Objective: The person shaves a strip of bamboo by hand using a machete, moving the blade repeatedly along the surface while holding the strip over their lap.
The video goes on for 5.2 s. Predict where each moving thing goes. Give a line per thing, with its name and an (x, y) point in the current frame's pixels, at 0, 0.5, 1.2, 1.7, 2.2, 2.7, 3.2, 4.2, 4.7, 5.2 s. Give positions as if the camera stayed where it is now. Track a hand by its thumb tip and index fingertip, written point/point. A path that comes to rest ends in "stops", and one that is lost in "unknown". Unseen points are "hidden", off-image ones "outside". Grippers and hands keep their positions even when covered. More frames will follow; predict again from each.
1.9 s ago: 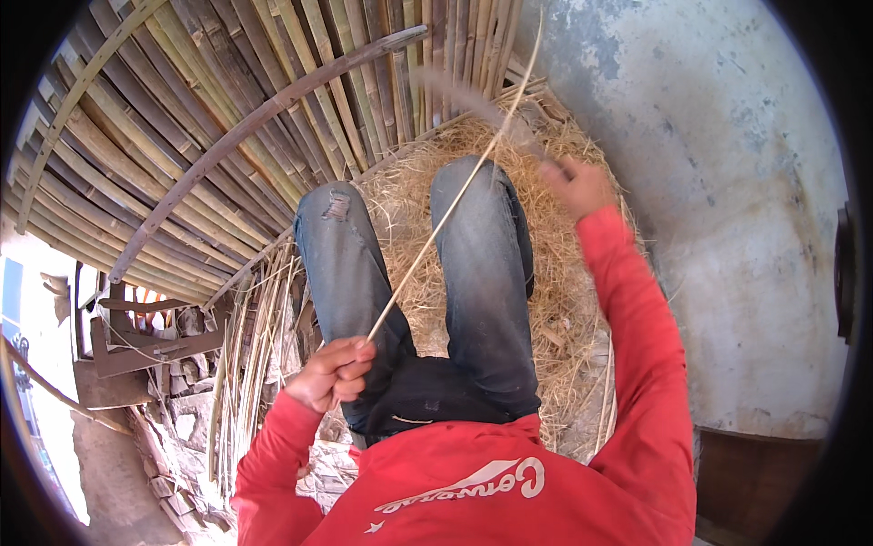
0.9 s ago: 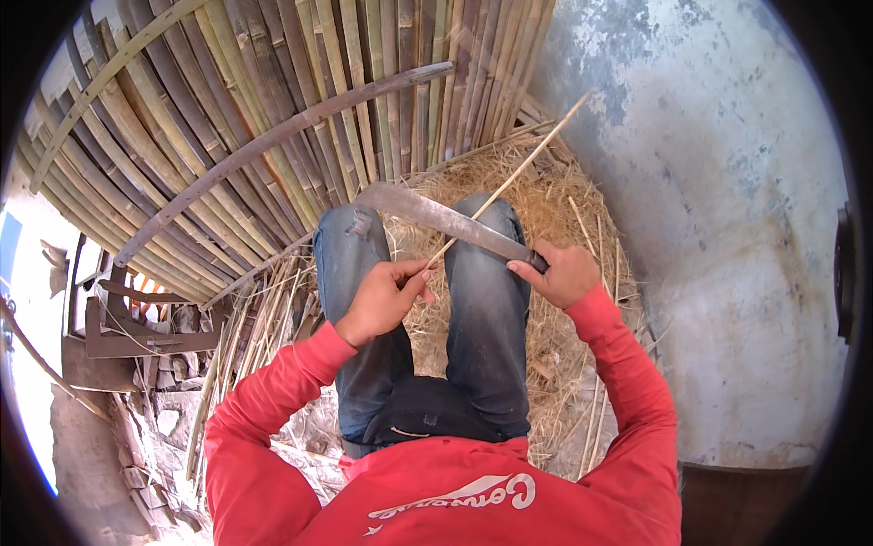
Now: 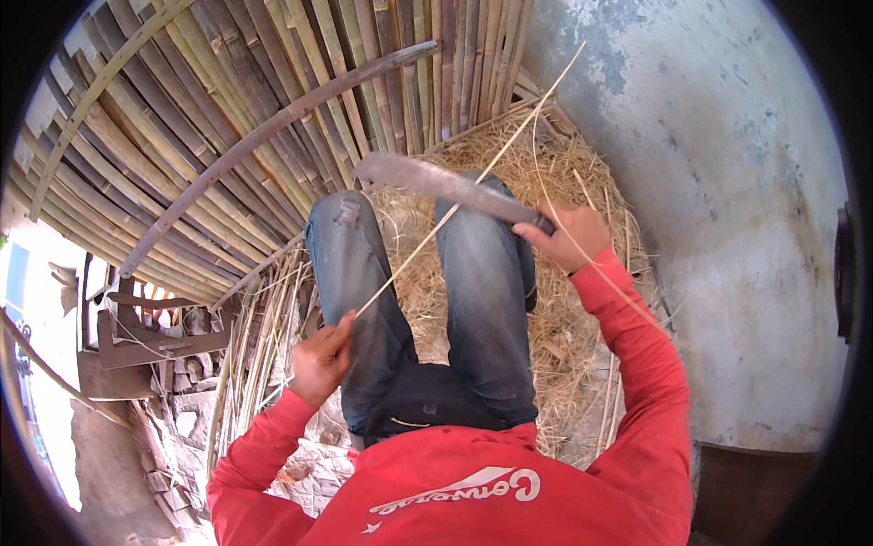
machete with dark handle: (464, 191) (635, 124) (599, 264) (584, 202) (536, 189) (569, 154) (525, 164) (538, 165) (528, 167) (523, 176)
long thin bamboo strip: (467, 194) (450, 196) (470, 211) (492, 184) (472, 223) (490, 195) (495, 195) (501, 193) (509, 194) (500, 198)
left hand: (341, 343)/(349, 318) (304, 346)/(310, 326) (391, 307)/(390, 300) (414, 290)/(415, 286) (424, 286)/(430, 286) (401, 289)/(406, 289) (402, 286)/(405, 288) (406, 283)/(408, 284) stops
right hand: (526, 220)/(551, 211) (638, 149)/(633, 181) (600, 240)/(599, 243) (561, 261)/(561, 243) (554, 253)/(552, 263) (583, 185)/(572, 197) (548, 205)/(545, 222) (555, 202)/(551, 224) (551, 203)/(547, 227) (544, 207)/(540, 232)

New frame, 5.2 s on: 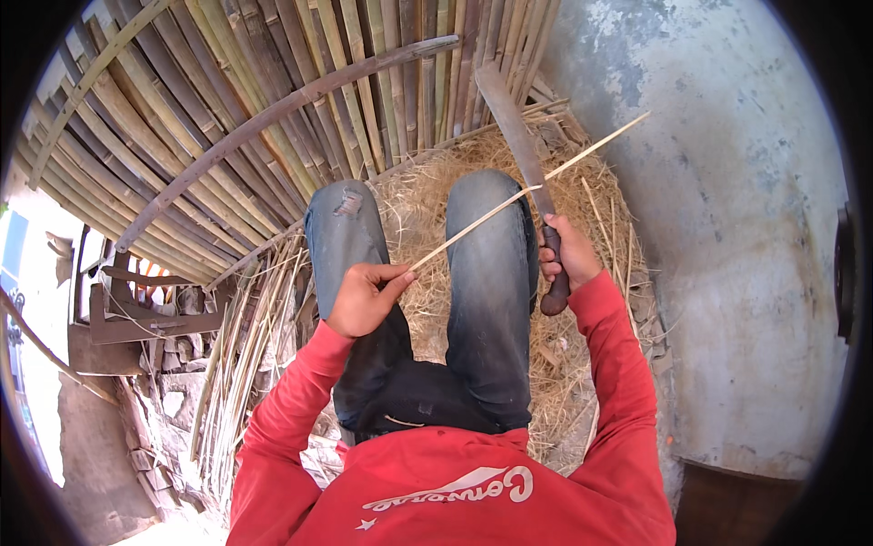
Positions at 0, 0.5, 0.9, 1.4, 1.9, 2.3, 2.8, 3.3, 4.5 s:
machete with dark handle: (535, 180) (569, 163) (537, 182) (529, 173) (556, 155) (518, 185) (524, 168) (515, 187) (551, 178)
long thin bamboo strip: (510, 201) (522, 193) (512, 194) (521, 189) (523, 181) (520, 188) (521, 186) (536, 188) (523, 208)
left hand: (411, 277)/(411, 275) (407, 281)/(406, 280) (405, 276)/(405, 273) (406, 274)/(407, 273) (403, 274)/(402, 270) (407, 273)/(408, 274) (415, 276)/(418, 280) (426, 284)/(429, 290) (353, 312)/(353, 316)
right hand: (553, 213)/(547, 238) (578, 202)/(574, 224) (550, 216)/(544, 242) (546, 221)/(543, 243) (562, 198)/(557, 221) (537, 224)/(535, 249) (538, 218)/(535, 238) (535, 229)/(533, 249) (563, 219)/(557, 238)

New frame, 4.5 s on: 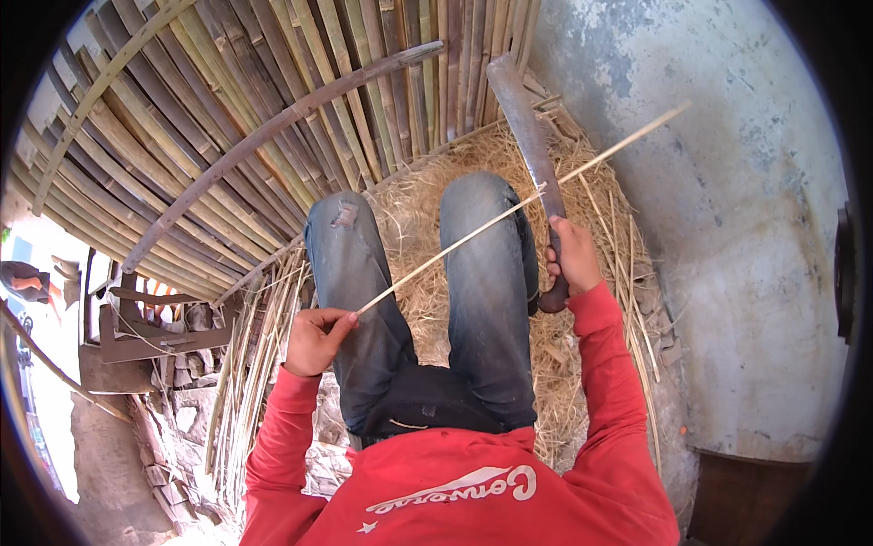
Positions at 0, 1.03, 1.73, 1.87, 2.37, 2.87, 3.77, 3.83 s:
machete with dark handle: (542, 175) (529, 184) (564, 161) (556, 159) (532, 169) (507, 191) (475, 226) (479, 226)
long thin bamboo strip: (516, 207) (525, 205) (499, 182) (504, 186) (518, 193) (520, 197) (521, 184) (530, 180)
left hand: (355, 320)/(355, 323) (368, 315)/(368, 319) (347, 321)/(348, 326) (352, 318)/(351, 321) (364, 323)/(364, 326) (366, 316)/(364, 317) (383, 305)/(384, 313) (383, 307)/(384, 315)
right hand: (556, 215)/(552, 235) (546, 228)/(542, 250) (576, 201)/(571, 225) (569, 200)/(565, 222) (552, 215)/(547, 234) (537, 230)/(535, 253) (519, 256)/(523, 278) (521, 256)/(525, 279)

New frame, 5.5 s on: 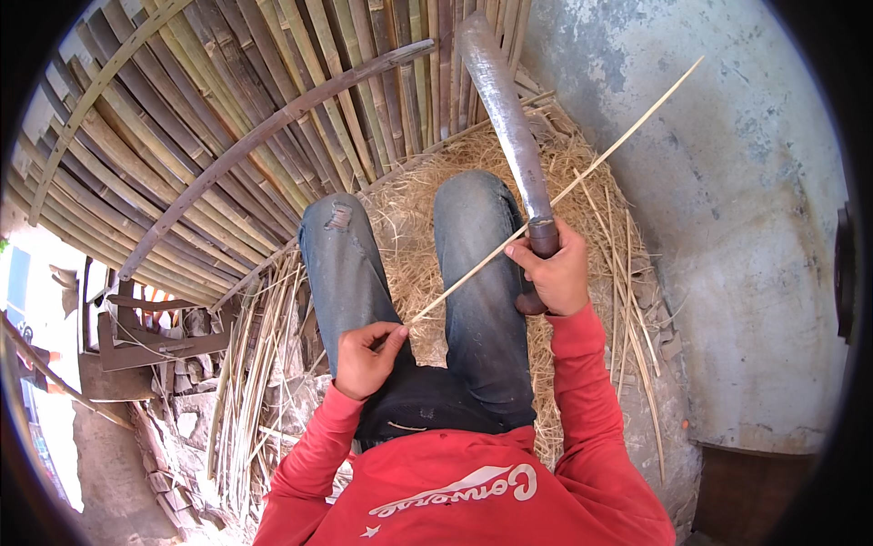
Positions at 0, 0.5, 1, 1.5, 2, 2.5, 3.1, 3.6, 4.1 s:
machete with dark handle: (524, 161) (530, 163) (494, 187) (473, 204) (445, 232) stops
long thin bamboo strip: (552, 202) (533, 214) (525, 223) (525, 212) (531, 201) (509, 223) (508, 223) (497, 237) (508, 226)
left hand: (404, 330)/(401, 332) (377, 336)/(372, 336) (375, 336)/(371, 337) (385, 332)/(381, 339) (410, 314)/(416, 301) (450, 283)/(449, 274) (439, 296)/(439, 294) (411, 313)/(412, 312) (454, 281)/(452, 281)
right hand: (511, 247)/(525, 235) (522, 237)/(531, 237) (513, 252)/(522, 249) (508, 264)/(519, 249) (504, 275)/(518, 253) (497, 293)/(528, 277) (494, 287)/(525, 286) stops

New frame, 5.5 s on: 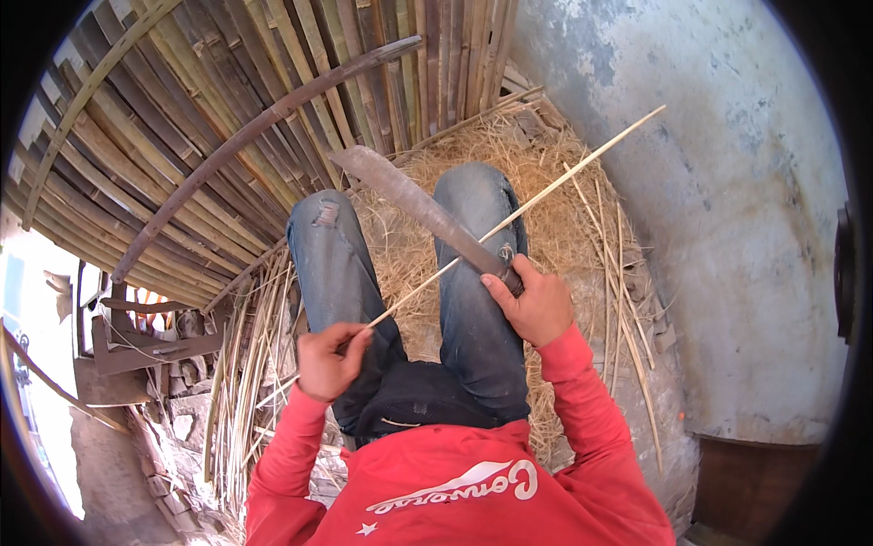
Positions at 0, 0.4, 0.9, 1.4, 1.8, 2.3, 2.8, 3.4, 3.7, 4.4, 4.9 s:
machete with dark handle: (436, 218) (430, 224) (443, 216) (453, 212) (444, 220) (436, 220) (431, 228) (428, 237) (429, 234) (452, 223) (461, 200)
long thin bamboo strip: (467, 254) (499, 226) (477, 245) (471, 248) (476, 245) (529, 180) (528, 189) (493, 226) (522, 195) (508, 226) (516, 220)
left hand: (365, 332)/(364, 332) (432, 285)/(429, 280) (404, 308)/(402, 302) (311, 358)/(310, 355) (373, 328)/(369, 324) (446, 271)/(454, 283) (428, 297)/(433, 303) (348, 350)/(355, 358) (411, 315)/(416, 325) (359, 352)/(365, 362) (418, 308)/(422, 319)
right hand: (487, 279)/(518, 280) (482, 281)/(516, 282) (488, 275)/(518, 279) (492, 273)/(519, 277) (488, 279)/(518, 279) (487, 280)/(517, 279) (486, 283)/(514, 277) (478, 290)/(510, 272) (480, 288)/(509, 270) (493, 285)/(521, 281) (508, 271)/(521, 291)

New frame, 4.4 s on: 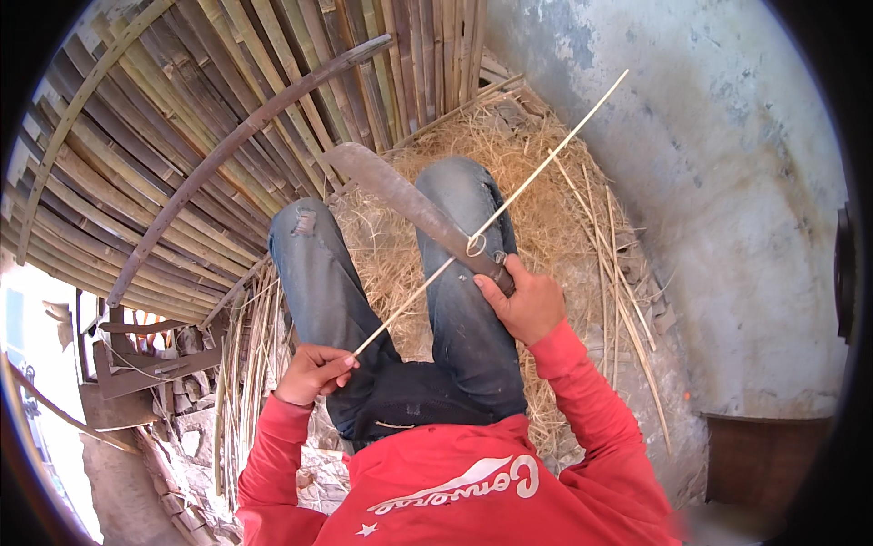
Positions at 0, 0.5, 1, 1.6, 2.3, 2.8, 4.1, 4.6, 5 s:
machete with dark handle: (432, 221) (440, 198) (444, 198) (443, 206) (465, 228) (492, 206) (464, 234) (501, 207) (501, 207)
long thin bamboo strip: (491, 220) (497, 213) (470, 243) (453, 256) (469, 245) (506, 205) (517, 186) (511, 178) (509, 175)
left hand: (349, 358)/(357, 367) (405, 310)/(410, 321) (433, 281)/(433, 289) (363, 329)/(367, 331) (306, 358)/(309, 355) (387, 312)/(390, 312) (432, 278)/(434, 276) (423, 276)/(429, 282) (423, 274)/(432, 282)
right hand: (478, 282)/(508, 275) (492, 266)/(508, 285) (492, 264)/(511, 282) (492, 269)/(513, 282) (496, 284)/(502, 301) (508, 257)/(508, 269) (496, 274)/(496, 288) (513, 260)/(511, 272) (513, 260)/(507, 265)

